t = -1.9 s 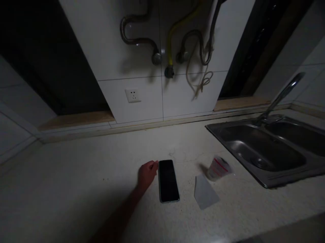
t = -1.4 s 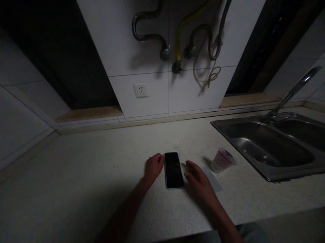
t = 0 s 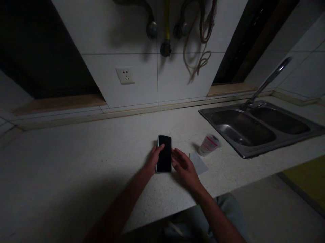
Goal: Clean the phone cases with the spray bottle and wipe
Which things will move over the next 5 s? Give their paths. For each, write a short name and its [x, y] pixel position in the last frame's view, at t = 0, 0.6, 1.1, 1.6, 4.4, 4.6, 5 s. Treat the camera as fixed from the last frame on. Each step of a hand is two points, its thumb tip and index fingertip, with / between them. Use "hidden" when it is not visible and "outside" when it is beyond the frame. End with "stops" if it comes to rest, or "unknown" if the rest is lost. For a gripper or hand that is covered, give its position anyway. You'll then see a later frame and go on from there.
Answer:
black-screen smartphone: [164, 154] [165, 156] [165, 156] [161, 153] [159, 148] stops
left hand: [164, 145]/[167, 147] [160, 144]/[173, 148] [163, 145]/[173, 150] [149, 139]/[167, 145] unknown
right hand: [173, 163]/[174, 150] [179, 159]/[179, 152] [179, 160]/[179, 153] [177, 162]/[177, 154] [170, 159]/[165, 150] [172, 158]/[166, 148] [172, 160]/[165, 151]

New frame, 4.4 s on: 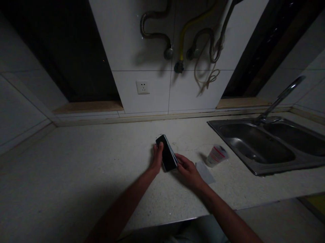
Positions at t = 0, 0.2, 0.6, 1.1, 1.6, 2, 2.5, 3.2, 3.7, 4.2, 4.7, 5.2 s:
black-screen smartphone: [167, 153] [169, 151] [169, 153] [167, 156] [168, 163] [168, 166] [167, 167] [167, 148] [160, 150] [158, 150] [159, 150] [157, 158]
light blue phone case: [171, 152] [172, 150] [170, 153] [168, 154] [167, 155] [167, 157] [169, 156] [184, 153] [181, 158] [176, 159] stops
right hand: [177, 165]/[173, 155] [178, 164]/[174, 154] [178, 166]/[172, 157] [175, 166]/[175, 155] [174, 168]/[173, 159] [177, 170]/[173, 160] [179, 168]/[176, 158] [190, 156]/[195, 146] [188, 157]/[188, 157] [183, 167]/[182, 161] [182, 168]/[182, 163] [182, 168]/[182, 164]

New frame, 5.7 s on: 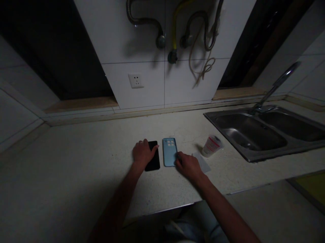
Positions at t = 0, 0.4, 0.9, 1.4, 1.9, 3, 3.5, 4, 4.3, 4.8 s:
clear cleaner bottle with pink label: [212, 146] [212, 146] [212, 146] [198, 148] [190, 154] [191, 156] [207, 148] [219, 155] [219, 156] [220, 158]
gray cleaning wipe: [203, 163] [203, 163] [203, 163] [203, 163] [203, 163] [203, 163] [203, 163] [202, 165] [196, 163] [195, 169]
left hand: [157, 146]/[146, 142] [164, 152]/[166, 147] [164, 148]/[167, 145] [183, 157]/[180, 145] [189, 166]/[186, 160] [190, 182]/[190, 171] [182, 158]/[182, 150] [194, 166]/[193, 169] [187, 156]/[181, 155] [188, 162]/[185, 158]
right hand: [178, 160]/[178, 160] [178, 160]/[176, 161] [219, 151]/[235, 143] [198, 148]/[198, 146] [196, 147]/[190, 149] unknown

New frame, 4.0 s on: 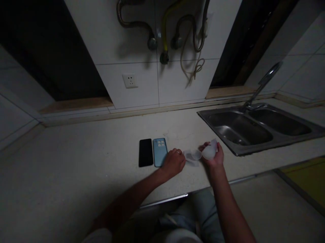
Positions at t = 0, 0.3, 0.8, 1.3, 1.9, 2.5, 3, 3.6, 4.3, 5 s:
clear cleaner bottle with pink label: [209, 151] [210, 151] [210, 154] [209, 153] [209, 154] [206, 151] [201, 148] [196, 145] [194, 146] [199, 151]
gray cleaning wipe: [189, 158] [182, 156] [178, 159] [177, 158] [179, 160] [171, 160] [174, 158] [177, 160] [172, 158] [164, 160]
left hand: [186, 162]/[185, 164] [178, 152]/[174, 152] [179, 157]/[177, 154] [177, 160]/[180, 155] [178, 162]/[180, 163] [176, 154]/[176, 150] [176, 158]/[178, 151] [177, 159]/[177, 151] [173, 153]/[176, 151] [170, 154]/[169, 157]
right hand: [217, 142]/[212, 143] [218, 141]/[211, 144] [218, 142]/[211, 145] [216, 143]/[210, 145] [215, 142]/[210, 145] [215, 145]/[209, 142] [206, 142]/[207, 137] [192, 141]/[196, 135] [191, 142]/[195, 137] [200, 145]/[201, 142]

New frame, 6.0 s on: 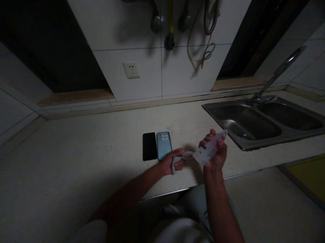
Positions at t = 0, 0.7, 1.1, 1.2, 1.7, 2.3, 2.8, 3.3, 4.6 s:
light blue phone case: [164, 145] [164, 145] [164, 145] [164, 145] [164, 145] [164, 145] [164, 145] [164, 145] [165, 152]
clear cleaner bottle with pink label: [210, 148] [204, 148] [203, 146] [202, 146] [200, 148] [215, 134] [214, 138] stops
gray cleaning wipe: [175, 163] [177, 171] [177, 170] [179, 170] [181, 168] [182, 165] [181, 150] [177, 141] [173, 136]
left hand: [183, 151]/[187, 155] [190, 162]/[190, 161] [189, 159]/[189, 156] [190, 159]/[188, 156] [190, 160]/[185, 156] [187, 149]/[189, 151] [179, 145]/[178, 140] [178, 143]/[173, 133] [165, 138]/[164, 132]
right hand: [219, 140]/[214, 132] [211, 136]/[208, 136] [211, 135]/[208, 134] [209, 136]/[207, 135] [206, 140]/[206, 139] [209, 127]/[218, 125] [209, 133]/[220, 128] [177, 143]/[181, 132] [171, 132]/[171, 133]

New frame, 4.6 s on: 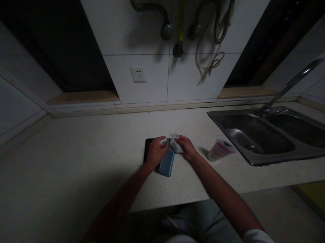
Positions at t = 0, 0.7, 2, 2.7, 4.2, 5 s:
light blue phone case: [167, 161] [172, 161] [173, 160] [171, 162] [174, 160] [172, 156]
gray cleaning wipe: [176, 144] [177, 143] [176, 169] hidden [180, 163] [170, 165]
left hand: [168, 145]/[167, 138] [171, 146]/[171, 142] [167, 141]/[175, 142] [170, 142]/[179, 142] [167, 141]/[178, 144] [164, 141]/[173, 140]
right hand: [174, 139]/[175, 140] [179, 139]/[178, 138] [175, 185]/[170, 176] [175, 155]/[168, 144] [186, 174]/[174, 168] [170, 174]/[163, 169]

